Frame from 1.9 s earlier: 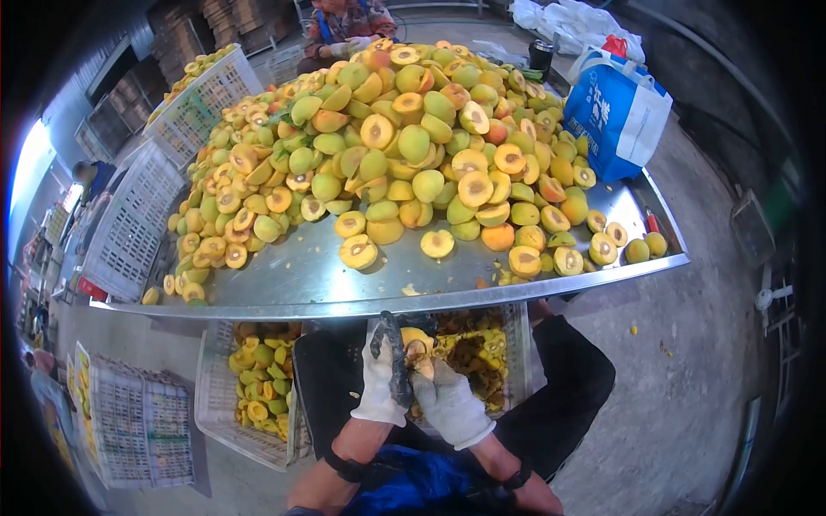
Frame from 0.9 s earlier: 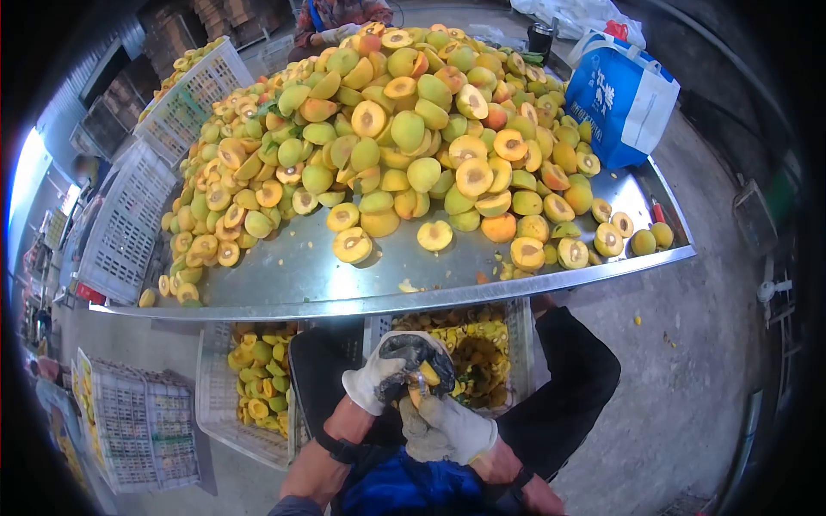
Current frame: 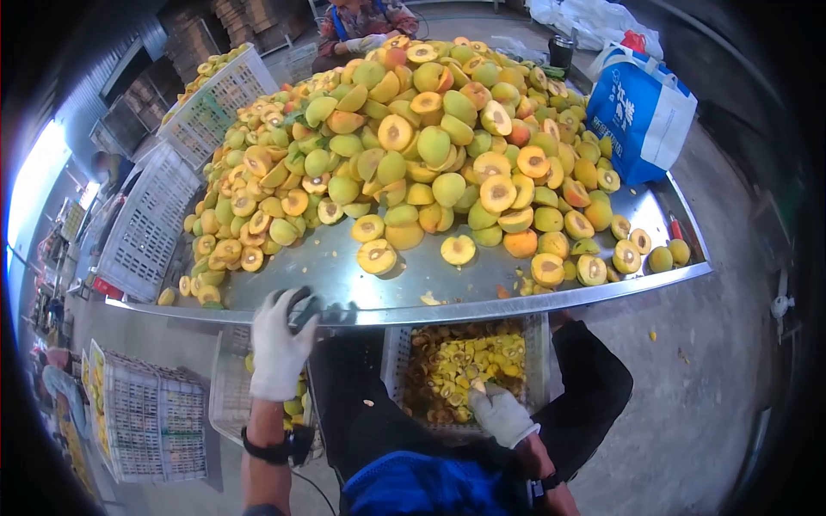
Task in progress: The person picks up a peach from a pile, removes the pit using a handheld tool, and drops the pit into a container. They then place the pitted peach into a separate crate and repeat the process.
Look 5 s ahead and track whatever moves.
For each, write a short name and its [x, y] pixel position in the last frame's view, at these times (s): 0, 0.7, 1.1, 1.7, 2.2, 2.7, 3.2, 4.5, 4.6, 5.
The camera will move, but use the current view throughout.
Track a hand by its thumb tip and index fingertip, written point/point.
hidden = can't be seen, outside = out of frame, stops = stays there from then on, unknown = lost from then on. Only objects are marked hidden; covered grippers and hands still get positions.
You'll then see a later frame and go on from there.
yellow peach half: [377, 257] [391, 323] [420, 349] [427, 353] [429, 353] [431, 347] [449, 364] hidden hidden hidden
pale yellow peach half: [458, 249] [458, 249] [458, 249] [458, 249] [458, 249] [458, 249] [458, 249] [434, 279] [435, 308] [442, 329]
metal pitting tool: [479, 386] [439, 353] [430, 363] [432, 378] [434, 376] [440, 373] [437, 384] [484, 357] [468, 350] [447, 351]
left hand: [313, 317]/[304, 286] [400, 331]/[388, 278] [404, 350]/[408, 316] [413, 344]/[416, 325] [406, 344]/[425, 327] [442, 354]/[442, 326] [433, 350]/[455, 340] [445, 287]/[446, 254] [428, 303]/[435, 280] [425, 322]/[439, 306]
right hand: [474, 395]/[477, 398] [433, 382]/[429, 379] [416, 394]/[418, 380] [425, 393]/[418, 401] [427, 392]/[421, 404] [433, 387]/[431, 413] [441, 391]/[436, 419] [475, 378]/[470, 384] [461, 371]/[458, 371] [443, 367]/[445, 372]

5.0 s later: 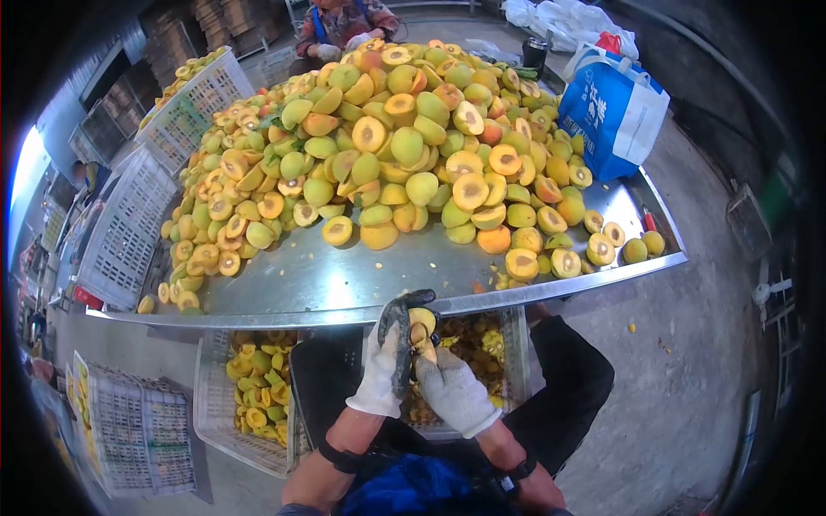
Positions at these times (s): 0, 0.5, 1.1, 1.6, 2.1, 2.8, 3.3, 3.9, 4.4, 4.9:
pale yellow peach half: [419, 324] [433, 341] [443, 357] [371, 350] hidden hidden hidden hidden hidden hidden
orange peach half: [378, 235] [378, 235] [378, 235] [378, 235] [380, 228] [377, 307] [414, 338] [420, 339] [424, 352] [395, 351]
metal pitting tool: [426, 346] [434, 359] [437, 377] [446, 379] [449, 380] [440, 354] [427, 353] [429, 358] [424, 374] [443, 386]
left hand: [402, 317]/[416, 302] [405, 314]/[438, 322] [408, 328]/[451, 339] [346, 332]/[365, 332] [389, 245]/[360, 207] [335, 283]/[380, 272] [389, 336]/[407, 309] [398, 321]/[427, 306] [424, 348]/[433, 329] [362, 325]/[385, 320]
right hand: [423, 362]/[425, 367] [435, 378]/[427, 395] [454, 384]/[447, 418] [450, 395]/[447, 416] [448, 386]/[444, 402] [436, 372]/[437, 367] [425, 372]/[426, 365] [428, 377]/[421, 386] [419, 386]/[411, 407] [446, 394]/[447, 420]

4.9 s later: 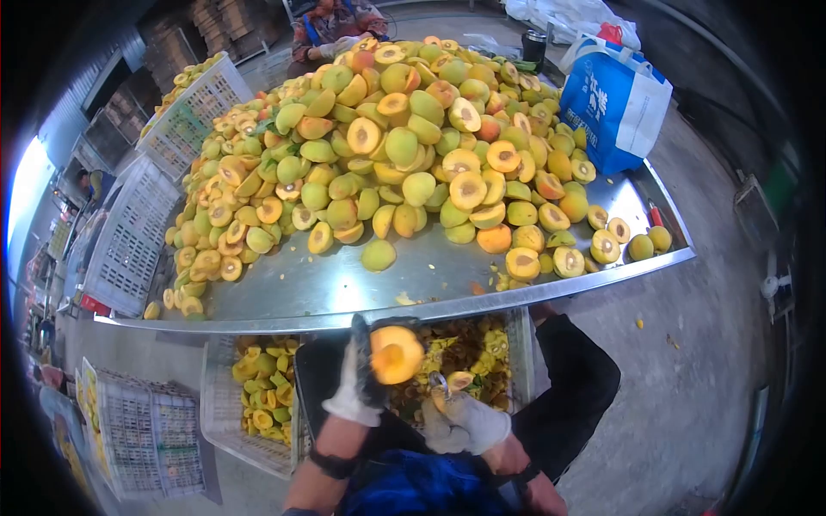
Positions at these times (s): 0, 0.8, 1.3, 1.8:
green-skinned peach half: [378, 255] [372, 282] [408, 336] [413, 339]
metal pitting tool: [439, 391] [443, 360] [417, 354] [424, 356]
left hand: [358, 329]/[381, 324] [372, 285]/[373, 259] [380, 328]/[404, 310] [400, 334]/[407, 318]
right hand: [442, 400]/[444, 425] [438, 375]/[430, 383] [412, 372]/[413, 366] [423, 376]/[419, 375]

